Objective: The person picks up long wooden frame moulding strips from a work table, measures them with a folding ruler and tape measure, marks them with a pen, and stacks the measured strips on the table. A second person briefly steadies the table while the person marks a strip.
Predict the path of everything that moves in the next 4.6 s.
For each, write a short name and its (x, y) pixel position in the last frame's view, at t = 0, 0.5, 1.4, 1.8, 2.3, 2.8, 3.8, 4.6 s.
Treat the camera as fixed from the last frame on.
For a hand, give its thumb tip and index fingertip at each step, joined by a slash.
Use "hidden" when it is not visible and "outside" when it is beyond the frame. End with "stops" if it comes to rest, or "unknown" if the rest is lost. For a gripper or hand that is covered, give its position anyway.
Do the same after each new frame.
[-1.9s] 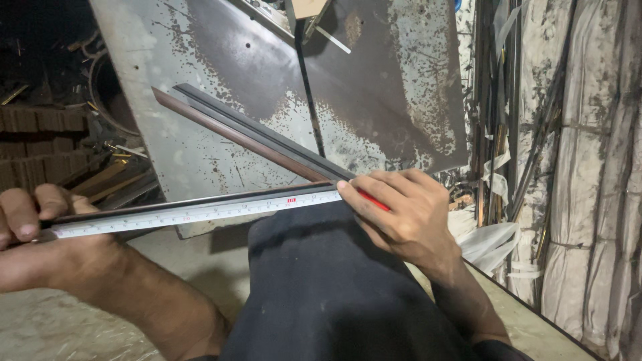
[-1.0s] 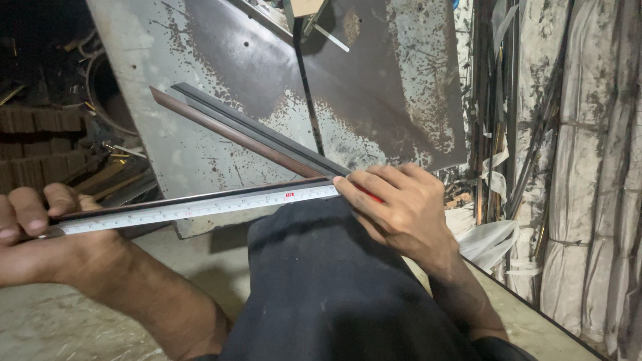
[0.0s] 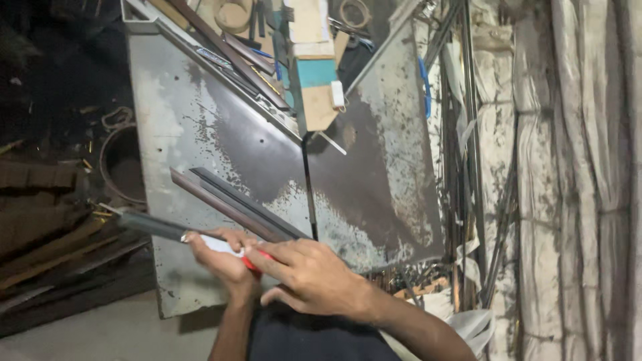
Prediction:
dark brown frame moulding strip: (186, 236) (189, 265) (243, 221) (266, 255) (273, 259) (278, 248) (277, 248) (247, 222)
red tape measure: (255, 261) (269, 264) (288, 269) (303, 308) (311, 309) (301, 302) (300, 308) (281, 272)
blue ballpoint pen: hidden hidden (355, 190) (376, 289) (356, 305) (375, 299) (362, 291) (312, 272)
left hand: (186, 241)/(230, 250) (202, 259)/(220, 255) (258, 228)/(268, 237) (283, 263)/(289, 259) (294, 266)/(293, 259) (297, 251)/(284, 244) (297, 253)/(284, 247) (254, 205)/(259, 201)
right hand: (273, 283)/(256, 248) (253, 63)/(253, 64) (320, 184)/(319, 180) (340, 284)/(325, 265) (333, 295)/(330, 287) (354, 284)/(352, 285) (343, 275)/(341, 277) (267, 290)/(303, 270)

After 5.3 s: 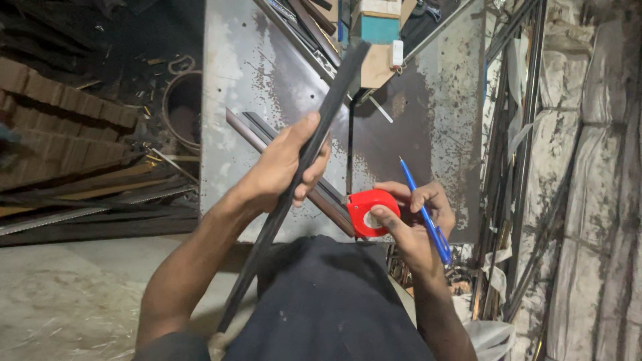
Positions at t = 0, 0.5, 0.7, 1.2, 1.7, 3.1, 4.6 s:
dark brown frame moulding strip: (293, 186) (305, 201) (301, 194) (255, 199) (273, 188) (297, 84) (342, 158)
red tape measure: (373, 214) (369, 215) (365, 212) (349, 109) (337, 33) stops
blue ballpoint pen: (425, 212) (419, 212) (411, 211) (313, 57) (333, 41) stops
left hand: (310, 110)/(322, 157) (326, 139)/(332, 179) (309, 143)/(321, 181) (260, 187)/(260, 198) (281, 177)/(278, 185) (316, 124)/(282, 87) (308, 146)/(290, 115)
right hand: (379, 208)/(413, 202) (375, 210)/(405, 206) (369, 205)/(394, 203) (317, 54)/(308, 49) (332, 65)/(317, 38) (357, 147)/(361, 144) (353, 167)/(354, 162)

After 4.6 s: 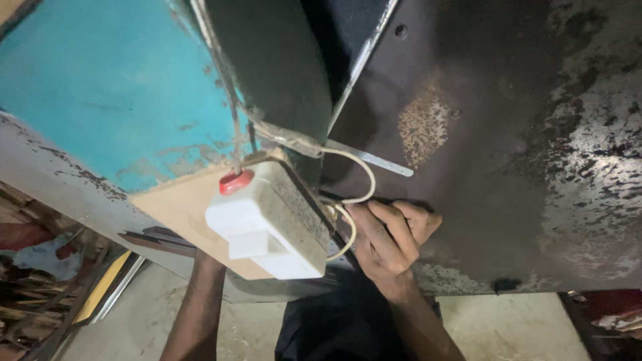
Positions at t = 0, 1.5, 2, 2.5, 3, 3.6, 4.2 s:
dark brown frame moulding strip: (329, 199) (172, 150) (155, 84) (157, 80) (138, 77) (154, 82) (122, 76)
left hand: (261, 200)/(194, 164) (250, 154)/(143, 135) (280, 128)/(160, 90) (284, 125)/(162, 87) (288, 122)/(162, 87) (297, 131)/(175, 94) (282, 133)/(165, 92)
right hand: (355, 210)/(353, 202) (353, 201)/(357, 192) (372, 160)/(380, 149) (386, 154)/(389, 151) (524, 133)/(561, 111) (533, 134)/(565, 116) (515, 133)/(535, 120)

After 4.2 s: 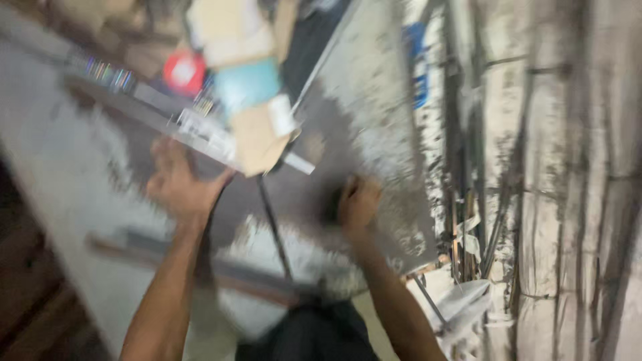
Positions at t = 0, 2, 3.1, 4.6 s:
dark brown frame moulding strip: (155, 125) hidden outside outside
red tape measure: (184, 73) (184, 73) (184, 73) outside
right hand: (349, 178)/(355, 173) (352, 199)/(364, 192) (250, 355)/(239, 343) outside

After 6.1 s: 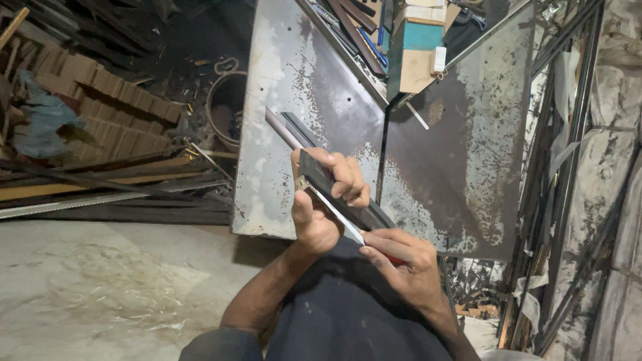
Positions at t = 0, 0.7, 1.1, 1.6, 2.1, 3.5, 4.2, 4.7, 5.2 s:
dark brown frame moulding strip: (346, 196) (295, 193) (278, 196) (283, 200) (272, 196) (308, 131) (316, 119) (338, 82) (337, 89)
red tape measure: (394, 259) (472, 243) (530, 267) (526, 258) (537, 266) (491, 192) (444, 197) (456, 165) (452, 162)
left hand: (293, 200)/(329, 162) (137, 178)/(171, 167) (124, 175)/(142, 155) (134, 167)/(172, 171) (139, 161)/(166, 152) (220, 105)/(251, 88) (299, 94)/(270, 81) (361, 116)/(331, 82) (355, 117)/(328, 76)
right hand: (366, 251)/(363, 235) (434, 247)/(443, 237) (466, 262)/(485, 249) (468, 263)/(484, 251) (474, 265)/(493, 258) (456, 202)/(464, 193) (426, 197)/(431, 189) (437, 171)/(448, 154) (439, 164)/(447, 152)

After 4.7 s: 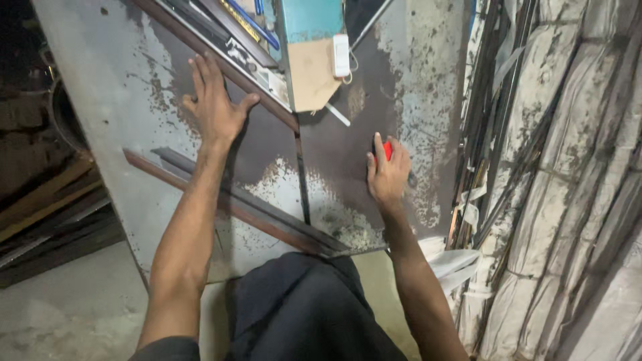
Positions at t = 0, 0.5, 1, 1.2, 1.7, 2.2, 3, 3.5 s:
dark brown frame moulding strip: (216, 58) (218, 68) (221, 71) (222, 71) (222, 70) (220, 71) (213, 56) (214, 47)
left hand: (262, 102)/(207, 58) (256, 102)/(199, 51) (256, 103)/(194, 53) (257, 103)/(197, 53) (259, 103)/(199, 53) (262, 106)/(203, 57) (269, 102)/(203, 44) (266, 97)/(207, 56)
right hand: (368, 156)/(378, 135) (369, 146)/(377, 130) (370, 146)/(376, 131) (370, 147)/(377, 131) (371, 147)/(378, 130) (374, 148)/(380, 132) (375, 142)/(392, 126) (212, 52)/(189, 22)

